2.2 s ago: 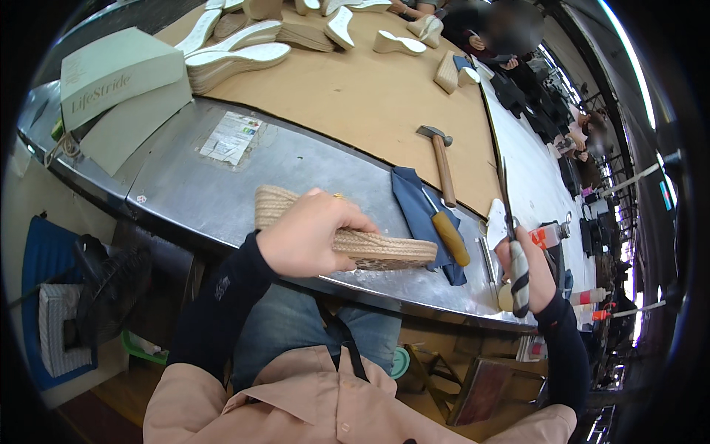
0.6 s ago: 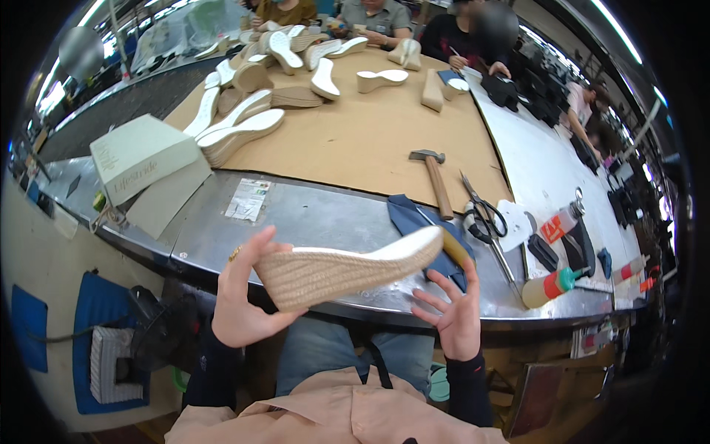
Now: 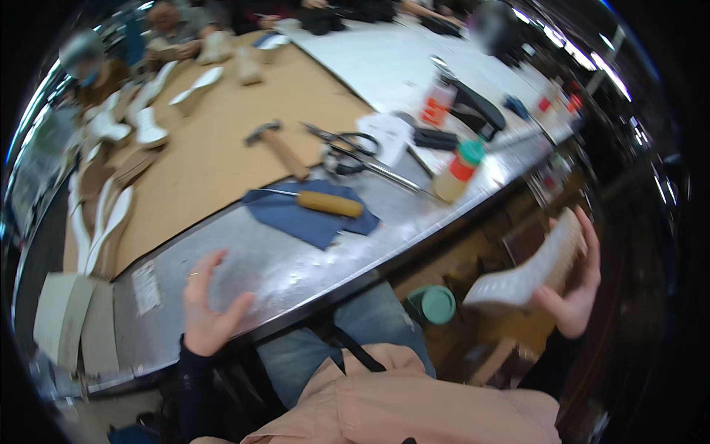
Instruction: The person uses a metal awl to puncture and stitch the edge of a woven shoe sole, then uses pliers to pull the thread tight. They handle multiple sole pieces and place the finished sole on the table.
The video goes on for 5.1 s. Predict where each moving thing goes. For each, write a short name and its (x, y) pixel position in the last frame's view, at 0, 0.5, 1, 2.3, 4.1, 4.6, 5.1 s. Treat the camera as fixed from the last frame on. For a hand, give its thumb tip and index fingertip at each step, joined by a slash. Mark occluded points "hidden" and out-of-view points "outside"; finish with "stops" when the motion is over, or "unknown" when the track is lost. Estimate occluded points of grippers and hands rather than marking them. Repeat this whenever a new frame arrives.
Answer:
woven wedge sole with white top: (535, 272) (560, 323) hidden hidden hidden hidden hidden
woven wedge sole with dimpled white top: (150, 129) (150, 129) (150, 129) (150, 129) (153, 211) (223, 231) (240, 228)
woven wedge sole with brown underside: (133, 168) (133, 168) (133, 168) (123, 174) (153, 260) stops
left hand: (249, 299)/(223, 252) (228, 275)/(213, 236) (246, 258)/(236, 226) (149, 160)/(149, 148) (97, 215)/(96, 217) (153, 159)/(172, 157) (145, 174)/(184, 160)
right hand: (539, 286)/(577, 209) (549, 335)/(575, 313) (521, 296)/(524, 290) (388, 243)/(389, 235) unknown

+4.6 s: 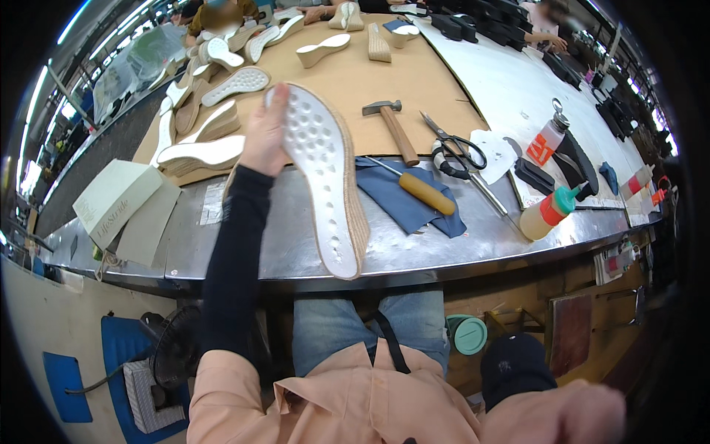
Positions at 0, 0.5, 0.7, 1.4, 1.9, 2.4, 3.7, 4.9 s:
woven wedge sole with dimpled white top: (324, 178) (336, 182) (323, 182) (330, 184) (337, 178) (353, 184) (338, 176) (341, 177)
left hand: (279, 89)/(295, 95) (261, 100)/(303, 103) (244, 104)/(290, 107) (243, 115)/(282, 120) (274, 96)/(296, 105) (343, 114)/(302, 121) (294, 110)/(294, 110) (279, 115)/(293, 117)

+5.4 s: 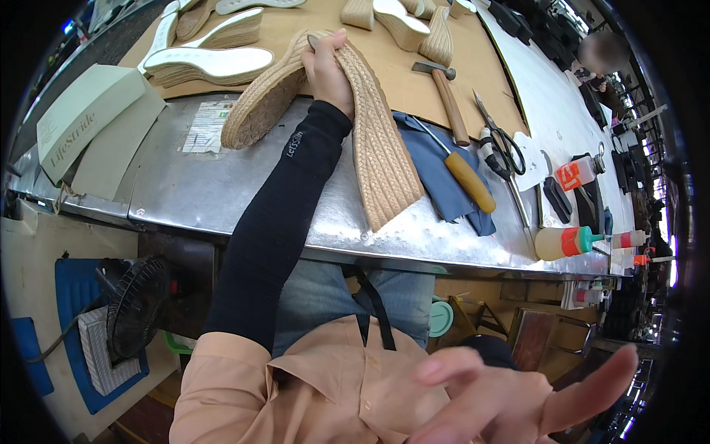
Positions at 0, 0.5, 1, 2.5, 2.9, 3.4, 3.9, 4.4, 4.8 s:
woven wedge sole with dimpled white top: (375, 131) (368, 137) (366, 138) (389, 72) (388, 100) (387, 103) (385, 108) (392, 114) (393, 113)
left hand: (323, 34)/(337, 40) (330, 31)/(338, 35) (329, 31)/(336, 37) (310, 19)/(411, 25) (326, 50)/(412, 75) (328, 54)/(413, 83) (322, 62)/(412, 81) (338, 61)/(415, 82) (338, 60)/(417, 81)

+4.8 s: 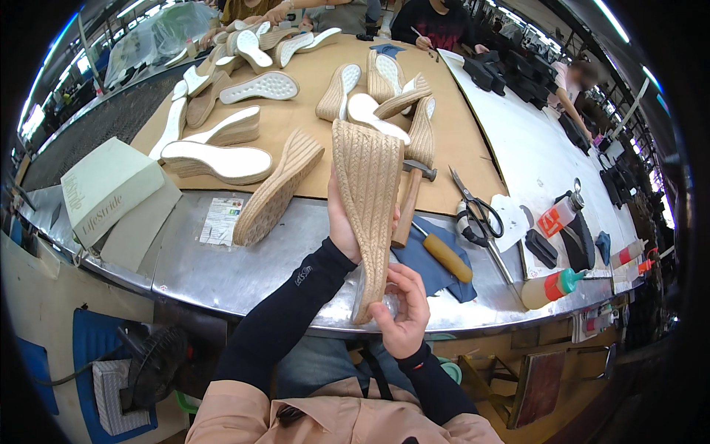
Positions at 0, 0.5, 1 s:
woven wedge sole with dimpled white top: (371, 211) (384, 220) (389, 226)
left hand: (323, 168)/(391, 176) (334, 167)/(403, 173) (357, 169)/(413, 188)
right hand: (372, 302)/(390, 269) (399, 159)/(403, 143) (420, 161)/(424, 158)

